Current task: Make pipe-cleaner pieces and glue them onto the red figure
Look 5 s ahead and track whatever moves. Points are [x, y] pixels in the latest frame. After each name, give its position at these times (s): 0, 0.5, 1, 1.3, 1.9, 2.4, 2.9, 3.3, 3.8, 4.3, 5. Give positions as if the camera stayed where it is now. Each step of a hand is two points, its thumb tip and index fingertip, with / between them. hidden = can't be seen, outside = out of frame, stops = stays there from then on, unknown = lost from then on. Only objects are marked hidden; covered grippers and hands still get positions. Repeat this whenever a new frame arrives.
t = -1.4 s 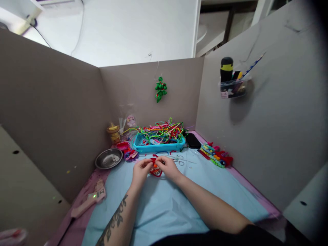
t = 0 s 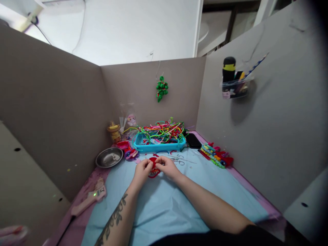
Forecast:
left hand: [153, 163]/[153, 168] [153, 161]/[153, 164] [155, 164]/[155, 167] [151, 160]/[151, 166] [151, 159]/[151, 164] [153, 159]/[152, 164] [156, 166]/[156, 165] [155, 163]/[154, 163] [154, 161]/[153, 160] stops

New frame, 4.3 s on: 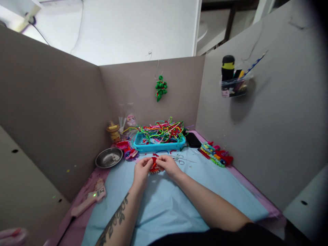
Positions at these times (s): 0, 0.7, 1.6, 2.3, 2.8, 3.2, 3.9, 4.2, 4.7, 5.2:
left hand: [153, 160]/[152, 159] [156, 161]/[153, 160] [155, 164]/[154, 161] [152, 160]/[151, 159] [153, 160]/[151, 159] [154, 161]/[151, 160] [155, 165]/[156, 168] [158, 169]/[155, 173] [155, 165]/[154, 168] [154, 161]/[153, 165]

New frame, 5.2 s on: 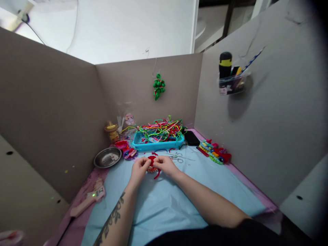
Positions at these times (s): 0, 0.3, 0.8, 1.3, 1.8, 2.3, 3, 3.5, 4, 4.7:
left hand: [152, 160]/[151, 164] [152, 161]/[151, 164] [151, 160]/[152, 160] [152, 163]/[153, 164] [152, 163]/[153, 165] [152, 163]/[152, 161] [152, 162]/[152, 161] [152, 159]/[151, 158] [152, 159]/[153, 159] [156, 169]/[157, 169]
right hand: [153, 165]/[155, 166] [152, 166]/[155, 168] [153, 165]/[156, 167] [153, 169]/[155, 170] [153, 169]/[155, 171] [156, 167]/[158, 169] [157, 162]/[154, 163] [154, 162]/[155, 164] [156, 162]/[157, 164] [160, 171]/[161, 173]

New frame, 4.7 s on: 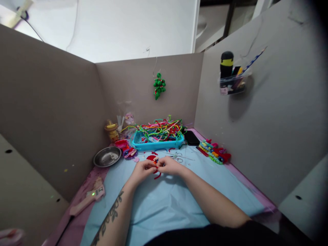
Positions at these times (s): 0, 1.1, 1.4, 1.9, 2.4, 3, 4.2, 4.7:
left hand: [156, 169]/[157, 168] [153, 160]/[153, 159] [155, 166]/[158, 165] [151, 162]/[152, 162] [155, 167]/[156, 165] [152, 162]/[153, 162] [151, 159]/[152, 158] [152, 160]/[152, 159]
right hand: [160, 170]/[160, 172] [155, 164]/[156, 166] [158, 168]/[160, 171] [154, 166]/[155, 169] [156, 168]/[158, 171] [155, 165]/[153, 164] [153, 160]/[154, 161] [154, 163]/[154, 160]

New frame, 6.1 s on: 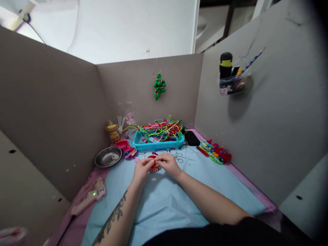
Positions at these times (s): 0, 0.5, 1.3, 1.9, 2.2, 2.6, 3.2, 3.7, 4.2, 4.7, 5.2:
left hand: [155, 161]/[155, 160] [154, 160]/[153, 158] [154, 161]/[154, 160] [155, 163]/[155, 159] [155, 165]/[154, 161] [156, 165]/[156, 167] [155, 163]/[154, 165] stops

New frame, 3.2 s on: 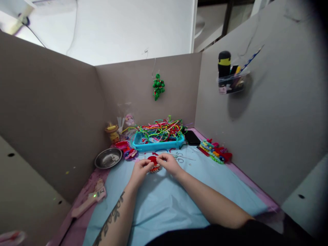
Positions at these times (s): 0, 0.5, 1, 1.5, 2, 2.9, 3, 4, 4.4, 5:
right hand: [156, 159]/[157, 162] [157, 161]/[156, 158] [156, 163]/[154, 162] [157, 159]/[153, 162] [156, 161]/[154, 157] [157, 157]/[158, 159] [158, 156]/[159, 159] [156, 163]/[157, 164] [156, 163]/[157, 162] [159, 166]/[156, 164]

